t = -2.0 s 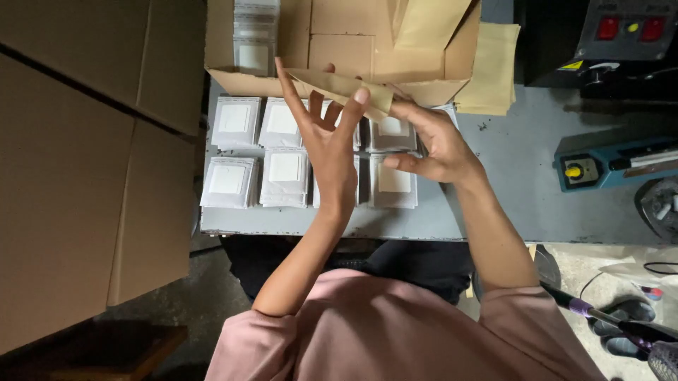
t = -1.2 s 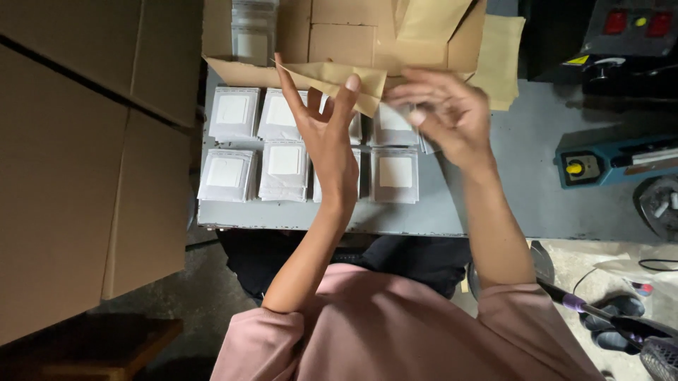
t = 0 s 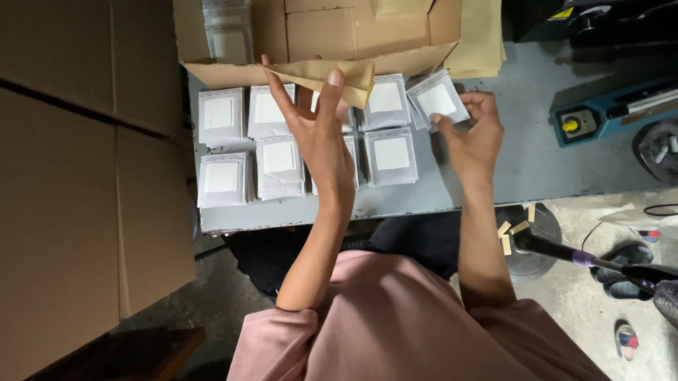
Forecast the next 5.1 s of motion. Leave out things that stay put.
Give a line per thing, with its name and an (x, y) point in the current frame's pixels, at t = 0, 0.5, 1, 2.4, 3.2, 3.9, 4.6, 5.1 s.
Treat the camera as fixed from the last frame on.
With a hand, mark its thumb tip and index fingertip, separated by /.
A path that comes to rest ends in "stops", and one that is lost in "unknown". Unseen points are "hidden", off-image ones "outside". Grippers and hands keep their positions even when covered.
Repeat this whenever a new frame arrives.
tan paper envelope: (326, 77) (319, 82) (295, 80) (334, 75) (413, 62) (345, 52) (413, 32) outside
white square sachet: (436, 101) (446, 82) (375, 82) hidden hidden hidden hidden hidden
left hand: (337, 75)/(260, 59) (321, 82)/(268, 74) (281, 81)/(242, 71) (360, 74)/(272, 75) (357, 77)/(342, 67) (298, 53)/(306, 41) outside outside
right hand: (437, 117)/(459, 101) (450, 94)/(468, 77) (371, 80)/(379, 73) (396, 82)/(405, 58) (442, 57)/(442, 49) (394, 90)/(386, 94) (457, 40)/(438, 39) outside

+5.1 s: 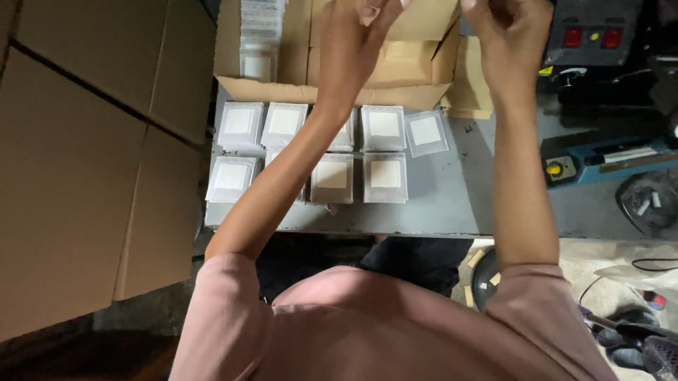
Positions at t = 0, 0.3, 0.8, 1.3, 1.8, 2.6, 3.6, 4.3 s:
tan paper envelope: (418, 19) (423, 20) (416, 33) (416, 33) (417, 34) (418, 29) stops
tan paper envelope: (469, 76) (469, 76) (469, 76) (469, 76) (469, 76) (469, 76) (480, 71) (483, 55)
left hand: outside/(357, 20) (411, 1)/outside (383, 22)/(402, 13) (393, 22)/(400, 4) (390, 22)/(394, 6) (395, 4)/outside (425, 29)/(408, 3) (444, 40)/(445, 38)
right hand: outside/(473, 4) outside (458, 10)/(458, 10) (449, 19)/(454, 7) (452, 22)/(458, 4) (493, 37)/(498, 22) (486, 97)/(500, 94) (505, 52)/(512, 53)

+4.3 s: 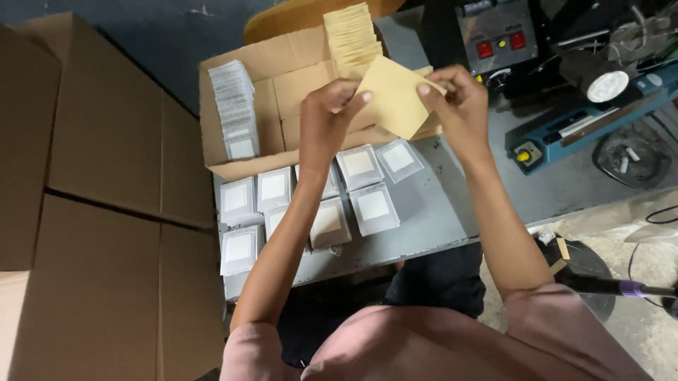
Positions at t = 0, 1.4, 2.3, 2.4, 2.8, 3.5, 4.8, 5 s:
tan paper envelope: (397, 96) outside (233, 9) (231, 25) (244, 42) (220, 75) (269, 191) (283, 187)
left hand: (369, 93)/(371, 91) (307, 61)/(292, 52) (264, 65)/(243, 30) (269, 76)/(257, 46) (278, 90)/(266, 66) (247, 76)/(247, 79) (281, 183)/(281, 176) (295, 183)/(279, 169)
right hand: (420, 87)/(427, 84) (378, 28)/outside (347, 38)/(352, 4) (342, 42)/(354, 10) (336, 51)/(345, 32) (333, 54)/(340, 56) (350, 127)/(356, 128) (366, 125)/(366, 125)

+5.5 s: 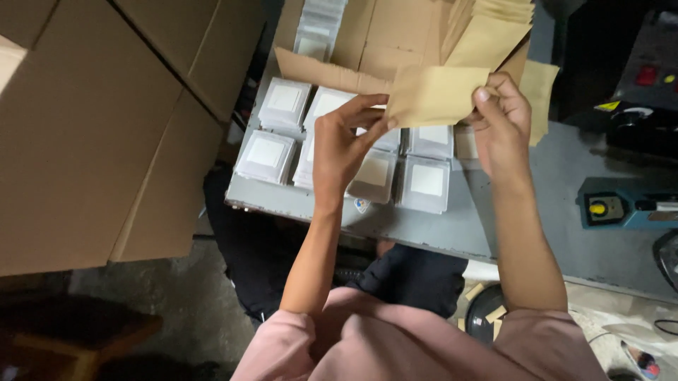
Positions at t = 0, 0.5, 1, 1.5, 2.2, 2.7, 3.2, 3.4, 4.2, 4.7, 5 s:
tan paper envelope: (436, 95) (422, 115) (438, 90) (414, 96) (407, 93) (398, 89) (405, 83) (409, 76) (378, 44) (389, 41) (396, 35)
white square sachet: (466, 145) (466, 145) (466, 145) (466, 145) (466, 145) (466, 145) (478, 149) (501, 136) (432, 65) (429, 59) (427, 58)
left hand: (398, 127)/(390, 101) (403, 101)/(403, 96) (397, 95)/(392, 72) (433, 109)/(373, 46) (421, 93)/(365, 53) (401, 84)/(360, 56) (403, 67)/(370, 56) (392, 61)/(375, 60) (341, 34)/(352, 34) (360, 32)/(353, 42) (360, 27)/(371, 31)
right hand: (483, 92)/(478, 91) (438, 128)/(445, 131) (463, 126)/(464, 89) (412, 158)/(424, 105) (439, 135)/(447, 112) (488, 145)/(506, 129) (477, 160)/(501, 145) (497, 138)/(532, 135) (440, 38)/(448, 26) (438, 25)/(443, 15) (434, 23)/(448, 4)

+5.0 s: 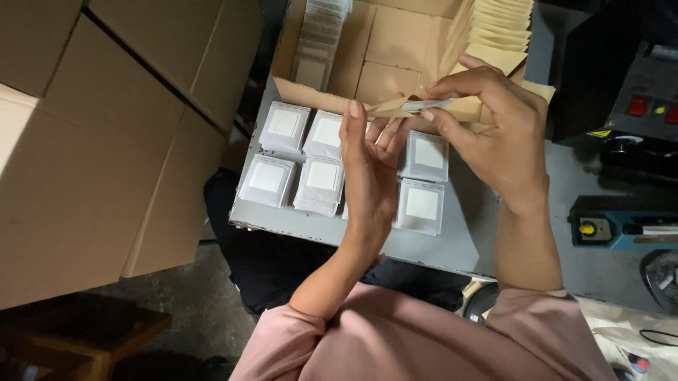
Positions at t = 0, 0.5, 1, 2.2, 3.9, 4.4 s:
tan paper envelope: (390, 108) (387, 105) (454, 88) (513, 86) (518, 70) (540, 78)
left hand: (355, 107)/(366, 97) (367, 98)/(362, 101) (383, 103)/(434, 96) (500, 52)/(476, 69) (485, 53)/(489, 55) (505, 60)/(477, 71)
right hand: (424, 103)/(437, 92) (416, 124)/(415, 77) (469, 86)/(500, 64) (537, 53)/(540, 54) (500, 74)/(512, 57) unknown

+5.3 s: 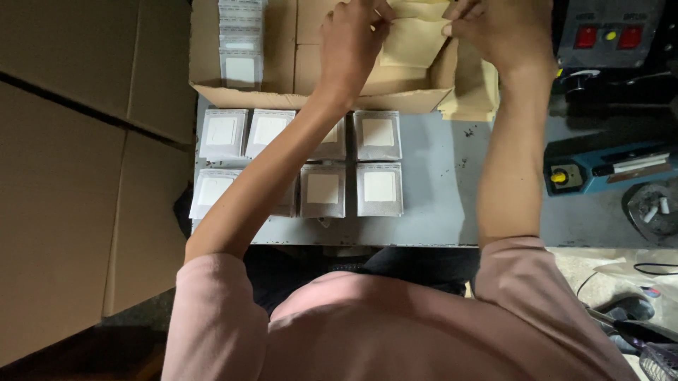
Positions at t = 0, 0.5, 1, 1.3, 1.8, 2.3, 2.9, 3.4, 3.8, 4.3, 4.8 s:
tan paper envelope: (471, 85) (471, 85) (471, 85) (471, 85) (471, 85) (471, 85) (481, 80) (455, 137) (361, 164) (347, 165) (339, 154)
left hand: (382, 30)/(389, 21) (378, 25)/(387, 19) (377, 27)/(373, 21) (389, 25)/(379, 14) (368, 44)/(353, 61) (361, 97)/(357, 83) (368, 134)/(362, 110) (355, 148)/(353, 115) (331, 153)/(331, 141) (309, 154)/(291, 119) (319, 159)/(308, 137)
right hand: (449, 27)/(455, 26) (451, 24)/(452, 25) (452, 22)/(460, 21) (483, 15)/(494, 1) (489, 13)/(496, 57) (491, 94)/(504, 103) (490, 98)/(495, 110) (495, 142)/(490, 152) (402, 161)/(412, 151) (407, 155)/(402, 167) (395, 146)/(411, 123)

